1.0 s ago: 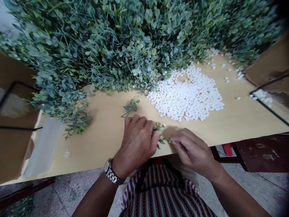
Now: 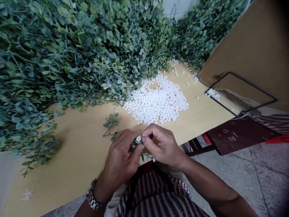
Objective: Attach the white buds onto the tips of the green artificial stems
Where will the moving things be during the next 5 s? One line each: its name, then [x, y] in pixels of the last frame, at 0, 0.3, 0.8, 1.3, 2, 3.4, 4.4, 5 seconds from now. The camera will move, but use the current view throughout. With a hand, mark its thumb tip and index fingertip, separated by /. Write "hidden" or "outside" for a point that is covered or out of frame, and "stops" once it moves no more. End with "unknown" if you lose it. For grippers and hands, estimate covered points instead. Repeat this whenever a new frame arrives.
green leafy sprig with looped stem: [141, 149] [135, 146] [138, 153] [142, 161] [146, 159] [151, 148] [150, 148] [149, 157]
small white bud: [154, 159] [139, 163] hidden hidden hidden hidden hidden hidden
small white bud: hidden hidden hidden hidden [161, 131] [153, 145] [152, 145] [151, 143]
left hand: [140, 146]/[143, 139] [127, 139]/[130, 129] [146, 153]/[152, 137] [140, 149]/[147, 148] [143, 145]/[148, 151] [144, 149]/[148, 157] [145, 145]/[146, 157] [144, 144]/[145, 157]
right hand: [145, 138]/[145, 143] [150, 136]/[150, 140] [152, 143]/[151, 146] [160, 137]/[157, 139] [161, 132]/[161, 132] [153, 142]/[154, 144] [152, 142]/[153, 144] [150, 140]/[152, 144]

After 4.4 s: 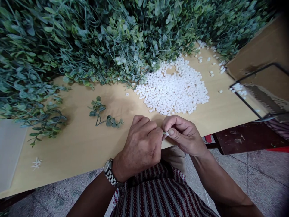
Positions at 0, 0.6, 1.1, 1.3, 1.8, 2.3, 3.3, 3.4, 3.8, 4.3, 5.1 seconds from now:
green leafy sprig with looped stem: [163, 137] [162, 146] [163, 144] [164, 146] [173, 196] hidden hidden hidden hidden hidden hidden
green branched leafy sprig: [103, 115] [103, 115] [103, 115] [103, 115] [103, 115] [104, 116] [130, 121] [132, 122] [131, 123] [130, 121] [131, 120]
small white bud: [167, 134] [166, 132] [165, 131] [167, 128] [178, 175] hidden hidden hidden hidden hidden hidden
small white bud: hidden hidden hidden hidden hidden hidden hidden hidden [162, 127] [160, 123] [166, 133]
left hand: [158, 133]/[158, 145] [158, 132]/[157, 146] [161, 130]/[160, 143] [162, 130]/[164, 141] [172, 177]/[170, 187] [154, 152]/[155, 152] [149, 130]/[152, 128] [150, 130]/[153, 133] [154, 134]/[157, 136] [155, 133]/[156, 134] [157, 135]/[161, 139]
right hand: [167, 131]/[167, 133] [166, 129]/[167, 133] [167, 128]/[167, 128] [170, 127]/[170, 125] [184, 141]/[177, 143] [122, 125]/[123, 128] [172, 114]/[170, 118] [172, 115]/[170, 119] [167, 128]/[167, 129] [164, 122]/[162, 125] [167, 129]/[168, 133]

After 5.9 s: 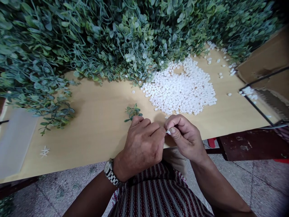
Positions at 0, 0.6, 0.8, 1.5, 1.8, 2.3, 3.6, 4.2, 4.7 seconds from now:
green branched leafy sprig: [136, 115] [138, 115] [138, 115] [133, 127] [133, 134] [133, 131] [143, 138] [143, 134] [146, 132]
small white bud: [169, 132] [167, 132] [167, 132] [156, 149] [156, 153] [134, 172] [140, 162] [136, 158] hidden
left hand: [162, 132]/[162, 138] [160, 131]/[158, 144] [160, 131]/[159, 144] [148, 150]/[155, 144] [127, 139]/[129, 128] [125, 136]/[129, 135] [140, 142]/[151, 135] [139, 123]/[142, 121] [142, 129]/[147, 130]
right hand: [169, 127]/[170, 132] [168, 128]/[168, 132] [169, 128]/[168, 132] [163, 126]/[157, 125] [149, 129]/[145, 132] [147, 129]/[145, 124] [154, 127]/[150, 125] [153, 137]/[150, 135] [178, 122]/[173, 117]

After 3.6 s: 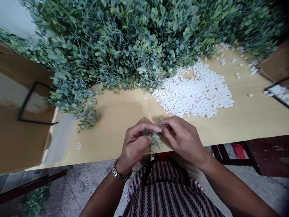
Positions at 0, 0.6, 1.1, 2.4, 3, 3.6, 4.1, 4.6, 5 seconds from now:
green branched leafy sprig: [154, 137] [155, 134] [157, 132] [163, 136] [163, 142] [163, 143] [165, 143] [158, 137] [159, 137]
small white bud: hidden hidden hidden [174, 132] [176, 135] [175, 138] [173, 139] [168, 131] [169, 132]
left hand: [152, 140]/[162, 134] [151, 124]/[154, 123] [154, 130]/[158, 130] [166, 133]/[169, 132] [167, 136]/[176, 135] [168, 137]/[175, 138] [168, 139]/[174, 139] [164, 132]/[168, 133] [165, 133]/[169, 133]
right hand: [165, 128]/[161, 126] [164, 138]/[161, 135] [187, 123]/[182, 119] [174, 131]/[174, 132] [175, 133]/[176, 134] [175, 136]/[176, 137] [173, 136]/[173, 137] [170, 134]/[169, 128] [170, 134]/[171, 131]

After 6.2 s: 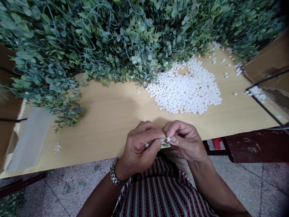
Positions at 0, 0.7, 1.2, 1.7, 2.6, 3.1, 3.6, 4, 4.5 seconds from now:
green branched leafy sprig: [159, 143] [161, 141] [154, 141] [149, 137] [152, 127] [148, 117] [151, 131] [152, 130] [152, 122]
small white bud: [168, 139] [165, 138] [165, 135] [151, 123] [142, 114] [141, 111] [142, 114] [141, 113] [144, 116]
left hand: [162, 139]/[170, 141] [160, 139]/[169, 140] [163, 136]/[169, 138] [151, 125]/[151, 125] [160, 134]/[163, 128] [155, 125]/[159, 129] [150, 123]/[154, 124] [152, 124]/[156, 122] [159, 130]/[164, 134]
right hand: [169, 139]/[170, 137] [165, 138]/[166, 136] [166, 136]/[167, 132] [180, 125]/[179, 121] [161, 135]/[156, 133] [155, 141]/[151, 140] [190, 116]/[187, 116] [180, 111]/[178, 115] [171, 127]/[171, 128]

